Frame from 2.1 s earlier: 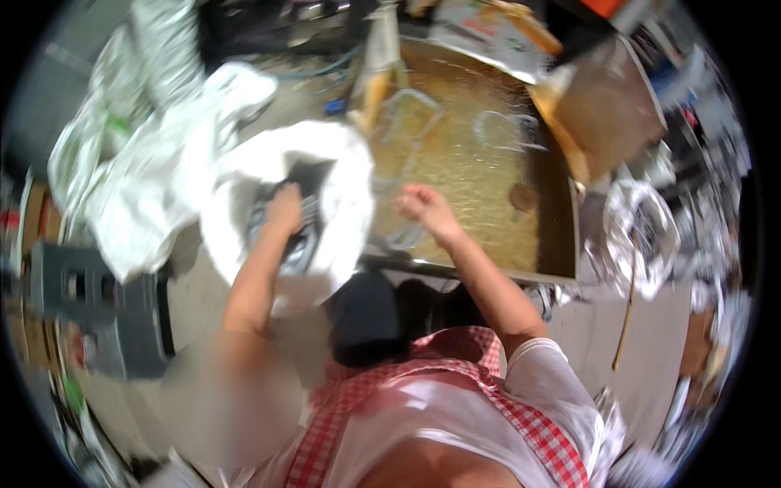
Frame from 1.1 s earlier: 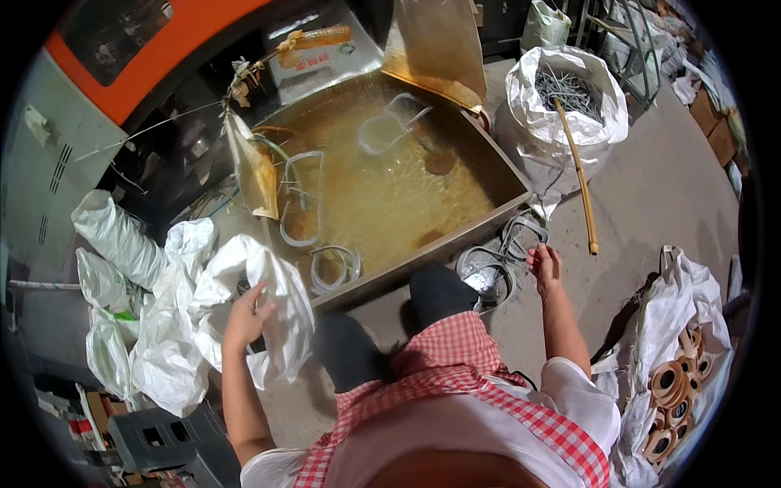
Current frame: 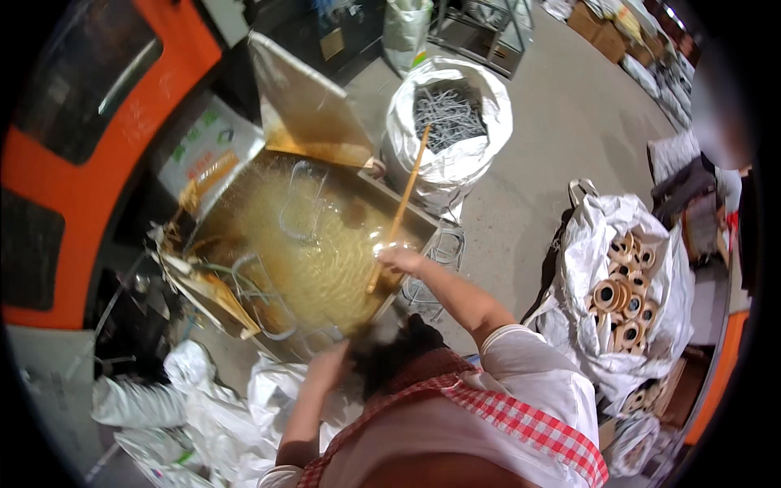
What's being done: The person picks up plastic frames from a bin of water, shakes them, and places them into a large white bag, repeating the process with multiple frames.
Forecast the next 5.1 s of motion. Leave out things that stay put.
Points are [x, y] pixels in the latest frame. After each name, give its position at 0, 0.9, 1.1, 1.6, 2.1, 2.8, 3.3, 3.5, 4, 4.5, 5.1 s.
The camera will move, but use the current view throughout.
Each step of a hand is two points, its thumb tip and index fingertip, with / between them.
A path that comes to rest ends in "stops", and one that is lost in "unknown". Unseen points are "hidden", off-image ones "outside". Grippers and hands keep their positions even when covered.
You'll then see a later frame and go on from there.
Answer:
small blue electric fan: hidden [509, 425] [512, 424] [560, 404] [560, 404] [560, 404] hidden hidden hidden hidden hidden
left hand: [351, 362]/[345, 341] [349, 386]/[357, 368] [381, 378]/[392, 352] [427, 312]/[425, 291] [555, 249]/[553, 246] [631, 224]/[629, 226] [649, 214]/[647, 220] [644, 213]/[642, 219] [637, 237]/[632, 237] [647, 242]/[645, 248] [623, 261]/[617, 265]
right hand: [376, 258]/[378, 254] [518, 404]/[522, 402] [512, 411]/[511, 414] [527, 368]/[526, 371] [559, 366]/[559, 364] [577, 348]/[572, 351] [651, 306]/[649, 303] [653, 282]/[650, 279] [663, 237]/[652, 243] [660, 250]/[652, 252] [641, 271]/[629, 269]

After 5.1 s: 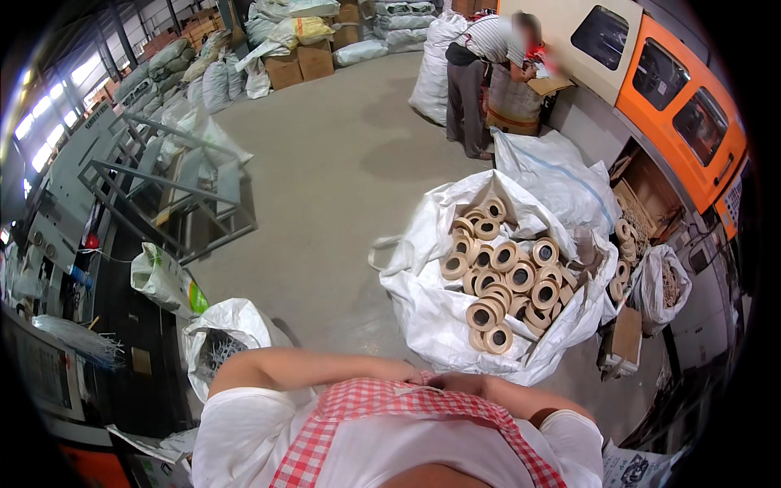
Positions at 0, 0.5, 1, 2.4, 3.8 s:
left hand: [413, 391]/[415, 392] [408, 376]/[410, 383] [355, 313]/[360, 319] [283, 148]/[287, 155] [285, 97]/[288, 101]
right hand: [430, 400]/[423, 396] [412, 381]/[407, 378] [351, 304]/[350, 305] [291, 144]/[290, 151] [289, 97]/[291, 102]

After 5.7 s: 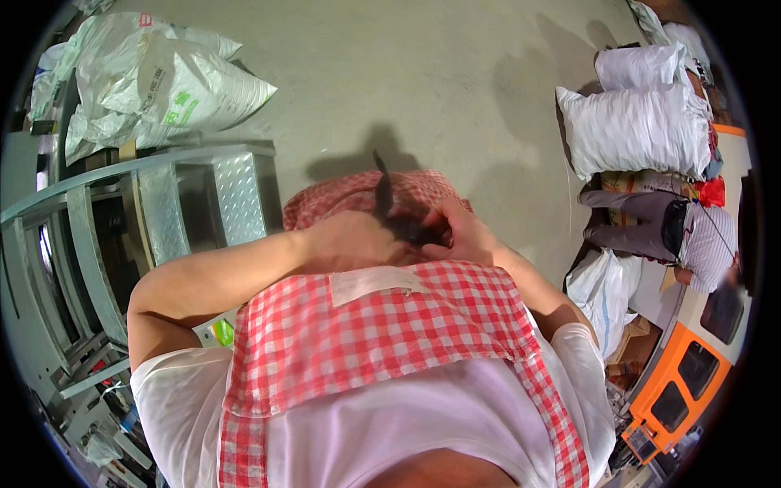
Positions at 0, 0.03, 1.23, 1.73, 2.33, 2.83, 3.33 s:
left hand: [385, 264]/[382, 255] [385, 265]/[383, 256] [410, 247]/[416, 223] [420, 253]/[420, 230] [419, 246]/[423, 225] [404, 182]/[399, 174] [278, 246]/[294, 264]
right hand: [430, 248]/[432, 224] [430, 248]/[432, 224] [427, 258]/[431, 234] [435, 259]/[435, 235] [429, 253]/[427, 229] [471, 235]/[473, 222] [508, 288]/[494, 288]

